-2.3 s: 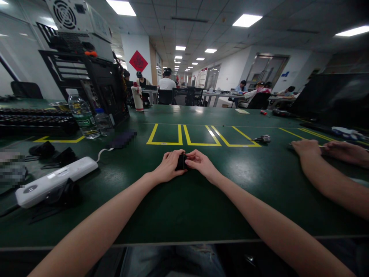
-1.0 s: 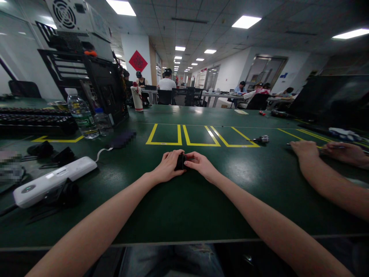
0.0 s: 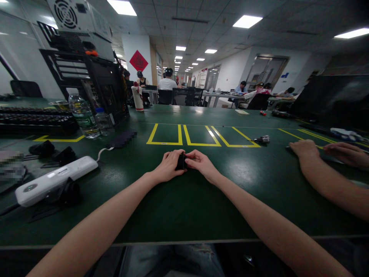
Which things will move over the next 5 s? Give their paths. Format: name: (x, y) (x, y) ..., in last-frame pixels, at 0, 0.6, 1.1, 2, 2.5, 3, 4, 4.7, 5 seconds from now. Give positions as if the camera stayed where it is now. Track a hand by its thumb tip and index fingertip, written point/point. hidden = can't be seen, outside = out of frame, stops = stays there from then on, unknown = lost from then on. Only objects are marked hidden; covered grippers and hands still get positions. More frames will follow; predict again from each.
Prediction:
black wrist camera mount with strap: (181, 161) (181, 161) (181, 161) (181, 161) (181, 161) (180, 160) (173, 169) (23, 162) (33, 172)
left hand: (186, 171)/(187, 153) (185, 171)/(187, 153) (185, 171)/(187, 153) (185, 170)/(187, 153) (186, 170)/(186, 152) (186, 169)/(181, 150) (175, 176)/(180, 162) (47, 161)/(44, 158) (47, 161)/(38, 146)
right hand: (188, 161)/(187, 157) (188, 162)/(187, 157) (188, 163)/(187, 158) (187, 167)/(187, 158) (187, 164)/(186, 155) (188, 168)/(186, 158) (182, 174)/(180, 166) (183, 171)/(180, 169) (183, 171)/(180, 169)

